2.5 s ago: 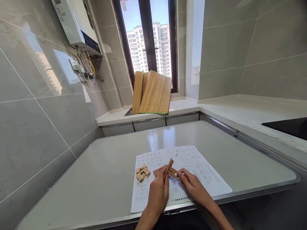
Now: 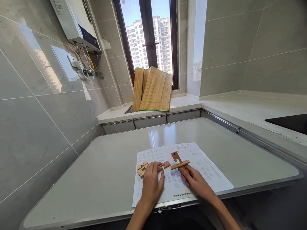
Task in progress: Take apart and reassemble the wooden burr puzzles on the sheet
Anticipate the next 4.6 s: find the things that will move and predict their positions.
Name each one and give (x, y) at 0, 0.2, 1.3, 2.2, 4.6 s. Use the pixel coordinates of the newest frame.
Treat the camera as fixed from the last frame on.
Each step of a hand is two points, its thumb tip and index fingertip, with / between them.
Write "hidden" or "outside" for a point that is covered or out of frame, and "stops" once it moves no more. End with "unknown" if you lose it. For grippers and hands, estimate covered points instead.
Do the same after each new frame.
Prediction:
dark wooden cross puzzle: (179, 164) (180, 163) (177, 163) (177, 179) hidden
dark slotted wooden piece: (164, 165) (164, 165) (172, 166) (169, 182) hidden
light wooden burr puzzle: (142, 169) (142, 169) (142, 169) (142, 169) (151, 173)
left hand: (162, 171)/(164, 166) (161, 169)/(162, 167) (164, 164)/(168, 164) (170, 172)/(171, 175) (152, 178)/(149, 167)
right hand: (180, 168)/(183, 177) (181, 168)/(182, 176) (181, 168)/(180, 176) (180, 186)/(171, 188) unknown

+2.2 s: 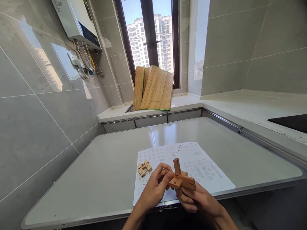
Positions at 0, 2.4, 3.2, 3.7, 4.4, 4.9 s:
dark wooden cross puzzle: (179, 179) hidden (194, 142) stops
light wooden burr puzzle: (144, 168) (152, 172) (164, 177) (168, 180) (168, 179) (170, 179)
left hand: (172, 172)/(172, 174) (153, 177)/(149, 166) (167, 185)/(161, 170) (161, 192)/(163, 169) (161, 186)/(165, 166) (161, 187)/(163, 165)

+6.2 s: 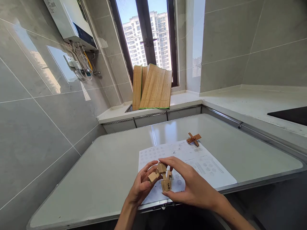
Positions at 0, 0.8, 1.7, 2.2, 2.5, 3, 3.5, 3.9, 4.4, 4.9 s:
light wooden burr puzzle: (165, 178) (170, 177) (180, 173) (180, 174) (179, 174) (177, 178) (174, 179) (175, 179) stops
left hand: (150, 184)/(158, 162) (151, 185)/(156, 161) (158, 182)/(156, 163) (163, 192)/(164, 164) (174, 195)/(174, 171) (172, 192)/(166, 167) (173, 190)/(171, 171) (173, 190)/(168, 168) (173, 191)/(167, 168) (173, 188)/(176, 174)
right hand: (167, 192)/(157, 163) (171, 190)/(165, 165) (179, 181)/(177, 165) (179, 182)/(177, 166) (179, 182)/(177, 166) (177, 187)/(175, 167) (171, 187)/(175, 173) (173, 183)/(177, 171) (173, 189)/(177, 170) (171, 187)/(179, 177)

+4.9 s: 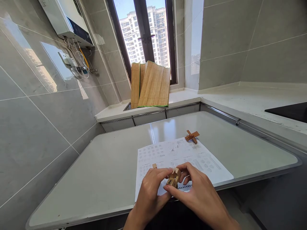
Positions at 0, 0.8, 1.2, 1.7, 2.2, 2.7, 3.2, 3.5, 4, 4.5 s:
light wooden burr puzzle: (174, 178) (161, 171) (150, 161) (137, 153) (135, 154) (142, 154) (145, 157) (149, 162) (163, 172) (165, 174)
light notched wooden block: (155, 167) (155, 167) (155, 167) (155, 167) (155, 167) (156, 163) (161, 157) (166, 164) (171, 172) (174, 173)
left hand: (170, 186)/(173, 172) (167, 183)/(156, 161) (156, 169)/(146, 153) (145, 158)/(132, 145) (142, 159)/(130, 145) (149, 159)/(138, 147) (151, 164)/(141, 150) (155, 171)/(144, 153) (164, 182)/(157, 162) (168, 185)/(161, 163)
right hand: (169, 185)/(176, 175) (173, 170)/(164, 170) (158, 172)/(155, 179) (141, 158)/(140, 166) (144, 166)/(143, 167) (156, 168)/(158, 164) (163, 163)/(161, 160) (173, 168)/(167, 162) (177, 177)/(169, 171) (177, 178)/(170, 174)

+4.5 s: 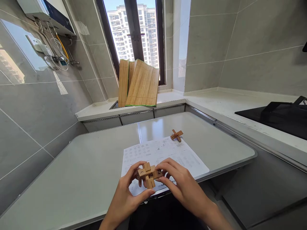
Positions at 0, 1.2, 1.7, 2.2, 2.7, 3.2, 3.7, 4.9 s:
light wooden burr puzzle: (148, 174) (152, 181) (153, 186) (164, 171) (185, 147) (181, 141) (181, 140) (182, 145)
light notched wooden block: (158, 172) (158, 179) (157, 187) hidden hidden hidden hidden hidden
left hand: (151, 185)/(146, 164) (157, 198)/(152, 168) (157, 205)/(153, 171) (157, 190)/(156, 164) (150, 168)/(151, 163) (147, 155)/(149, 153) (148, 157)/(150, 153) (138, 175)/(139, 167)
right hand: (159, 177)/(153, 174) (161, 183)/(155, 179) (162, 184)/(160, 185) (171, 166)/(173, 178) (188, 145)/(189, 149) (184, 139)/(186, 143) (183, 139)/(187, 143) (178, 152)/(179, 154)

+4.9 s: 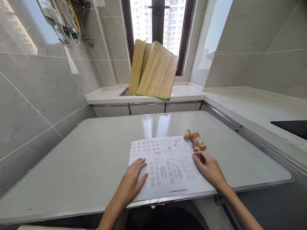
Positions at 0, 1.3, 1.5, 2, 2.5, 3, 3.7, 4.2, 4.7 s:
dark wooden cross puzzle: (191, 136) (191, 136) (191, 136) (188, 137) (187, 134) (168, 151) (162, 174) (164, 175) (165, 172)
dark slotted wooden piece: hidden hidden hidden hidden hidden hidden (164, 185) (166, 184) (157, 169)
left hand: (147, 174)/(148, 165) (146, 176)/(148, 170) (144, 176)/(147, 171) (143, 177)/(146, 172) (142, 178)/(146, 173) (144, 179)/(147, 171) (167, 199)/(161, 166) (173, 201)/(166, 165) (165, 184)/(155, 153)
right hand: (194, 156)/(194, 157) (196, 159)/(194, 160) (196, 158)/(194, 159) (190, 140)/(189, 139) (189, 135)/(187, 137) (175, 152)/(175, 150) (171, 181)/(172, 179) (172, 185)/(173, 183) (172, 180)/(175, 180)

